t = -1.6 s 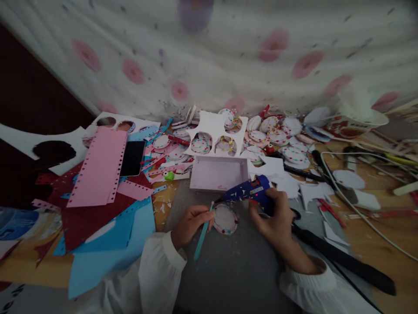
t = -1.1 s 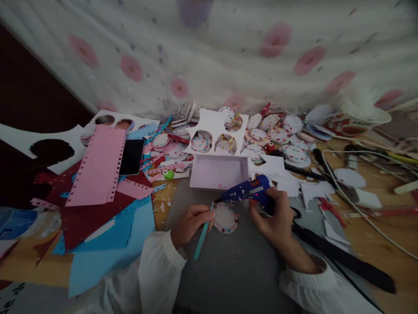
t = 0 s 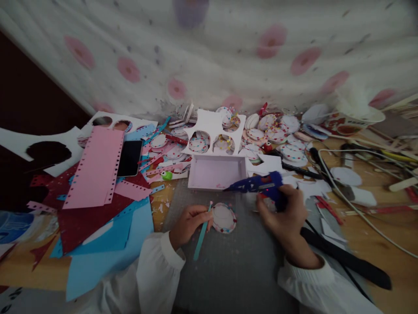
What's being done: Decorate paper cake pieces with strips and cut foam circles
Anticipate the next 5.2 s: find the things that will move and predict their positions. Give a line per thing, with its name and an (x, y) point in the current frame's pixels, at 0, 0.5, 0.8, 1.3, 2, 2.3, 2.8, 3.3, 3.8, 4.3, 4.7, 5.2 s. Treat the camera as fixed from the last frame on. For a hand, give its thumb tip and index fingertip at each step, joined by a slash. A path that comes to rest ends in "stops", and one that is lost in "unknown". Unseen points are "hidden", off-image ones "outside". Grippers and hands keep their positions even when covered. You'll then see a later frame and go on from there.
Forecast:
blue hot glue gun: (263, 184) (288, 176) (293, 178) stops
teal tweezers: (202, 233) (207, 232) (209, 226) (214, 210) (254, 195) (250, 199) (247, 202) (245, 203) (244, 203) (247, 206) (250, 202) (245, 204)
round paper cake piece with colored dots: (223, 218) (223, 218) (223, 218) (223, 218) (223, 218) (224, 226) (224, 226) (222, 226) (221, 225) (220, 225) (221, 228) (220, 230)
left hand: (213, 212)/(207, 231) (213, 209)/(212, 228) (211, 203)/(210, 214) (215, 208)/(214, 224) (215, 216)/(214, 221) (211, 218)/(208, 224) (212, 218)/(209, 224) (211, 219)/(210, 224) (212, 217)/(209, 223) (212, 216)/(208, 222) (218, 216)/(209, 225) (214, 212)/(216, 213)
right hand: (259, 194)/(275, 188) (278, 185)/(285, 179) (225, 229)/(209, 227) (226, 232)/(214, 229) (249, 193)/(250, 194) (246, 197)/(246, 198) (243, 201)/(243, 203) (241, 202)/(242, 204) (241, 204)/(241, 205) (242, 206)/(242, 208) (244, 203)/(244, 202) (239, 206)/(240, 204)

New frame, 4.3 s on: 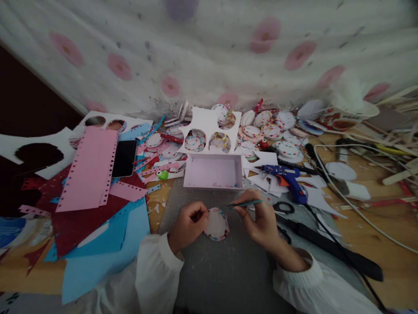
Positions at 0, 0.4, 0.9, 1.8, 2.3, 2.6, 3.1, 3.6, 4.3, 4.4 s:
teal tweezers: (242, 204) (244, 200) (240, 203) (254, 191) (248, 196) (246, 196) (252, 191) (235, 192) (251, 187) (253, 186)
shallow white cardboard box: (214, 172) (214, 172) (214, 172) (214, 172) (214, 174) (214, 176) (214, 177) (218, 179) (217, 175) (217, 174)
left hand: (208, 215)/(204, 221) (214, 215)/(204, 224) (209, 211)/(212, 212) (193, 194)/(194, 193) (191, 191)/(191, 192) (192, 192)/(191, 194) (186, 198)/(192, 195) (188, 201)/(197, 200) (193, 199)/(196, 190) (193, 200)/(197, 190)
right hand: (237, 204)/(237, 206) (239, 201)/(239, 200) (234, 205)/(234, 202) (251, 191)/(252, 190) (240, 196)/(235, 196) (238, 198)/(235, 199) (247, 193)/(249, 190) (237, 193)/(232, 195) (247, 186)/(251, 186) (249, 184)/(254, 186)

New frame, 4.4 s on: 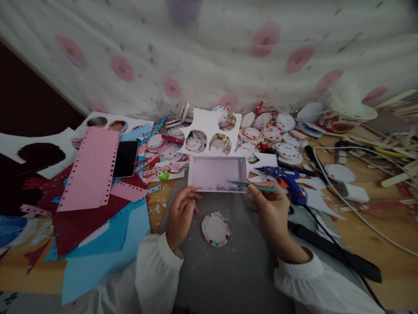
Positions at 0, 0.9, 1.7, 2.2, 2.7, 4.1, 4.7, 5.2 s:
teal tweezers: (253, 187) (238, 204) (234, 204) (237, 203) (236, 204) (265, 194) (261, 195) (242, 199)
shallow white cardboard box: (218, 174) (215, 174) (215, 174) (215, 174) (215, 174) (216, 174) (208, 163) (208, 163)
left hand: (194, 200)/(197, 190) (208, 210)/(212, 211) (205, 209)/(208, 212) (205, 209)/(208, 212) (207, 209)/(210, 213) (202, 190)/(202, 190) (216, 193)/(220, 190) (215, 204)/(214, 206)
right hand: (249, 185)/(254, 187) (233, 204)/(239, 204) (232, 205)/(237, 203) (235, 203)/(239, 202) (234, 202)/(239, 203) (266, 192)/(267, 192) (258, 195)/(263, 196) (239, 198)/(246, 199)

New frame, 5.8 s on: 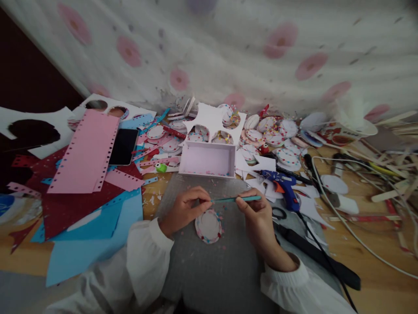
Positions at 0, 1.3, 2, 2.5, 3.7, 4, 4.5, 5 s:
blue hot glue gun: (282, 181) (282, 181) (282, 181) (282, 181) (251, 186) stops
teal tweezers: (238, 199) (238, 200) (212, 201) (189, 209) (194, 220) stops
left hand: (211, 204)/(212, 207) (212, 205)/(212, 208) (210, 198)/(207, 210) (197, 192)/(192, 204) (205, 207)/(195, 215) (205, 209)/(196, 216) stops
right hand: (237, 198)/(242, 199) (237, 198)/(242, 201) (218, 217)/(206, 219) (269, 185)/(294, 183) (244, 198)/(259, 187) stops

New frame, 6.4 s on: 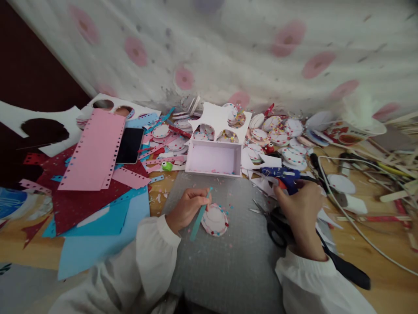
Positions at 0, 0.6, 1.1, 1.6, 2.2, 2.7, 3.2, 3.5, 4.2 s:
teal tweezers: (200, 217) (204, 211) (256, 193) (241, 191) (235, 195) (230, 197) (229, 198) (230, 203) (230, 210)
left hand: (211, 201)/(207, 212) (205, 190)/(203, 197) (210, 190)/(212, 196) (216, 232)/(220, 190) (220, 234)/(223, 191) (223, 235)/(224, 191) (223, 233)/(224, 194) stops
right hand: (278, 183)/(292, 181) (207, 211)/(200, 207) (244, 190)/(249, 192) (235, 190)/(241, 192) (228, 195)/(235, 196) (224, 195)/(231, 198) (224, 199)/(228, 200) (225, 204)/(226, 204) (229, 213)/(221, 215)

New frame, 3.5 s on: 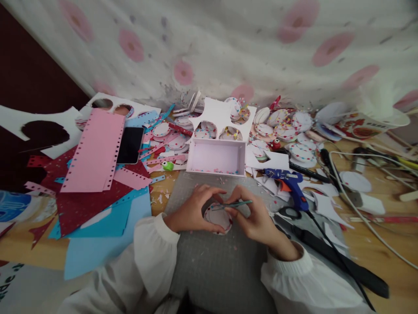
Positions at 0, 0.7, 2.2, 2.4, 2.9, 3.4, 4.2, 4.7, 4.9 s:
teal tweezers: (233, 205) (233, 213) (232, 216) (233, 215) (233, 213) (233, 214) (248, 195) (266, 179) (264, 180)
left hand: (227, 236)/(227, 194) (226, 237)/(226, 197) (226, 237)/(226, 196) (226, 235)/(226, 195) (226, 232)/(225, 194) (225, 231)/(225, 193) (207, 191)/(208, 196) (201, 186)/(202, 183) (201, 188)/(201, 187)
right hand: (228, 206)/(228, 206) (232, 215)/(224, 218) (230, 214)/(223, 220) (232, 214)/(225, 221) (233, 213)/(226, 217) (231, 214)/(225, 219) (240, 198)/(245, 195) (258, 177)/(263, 177) (255, 180)/(261, 178)

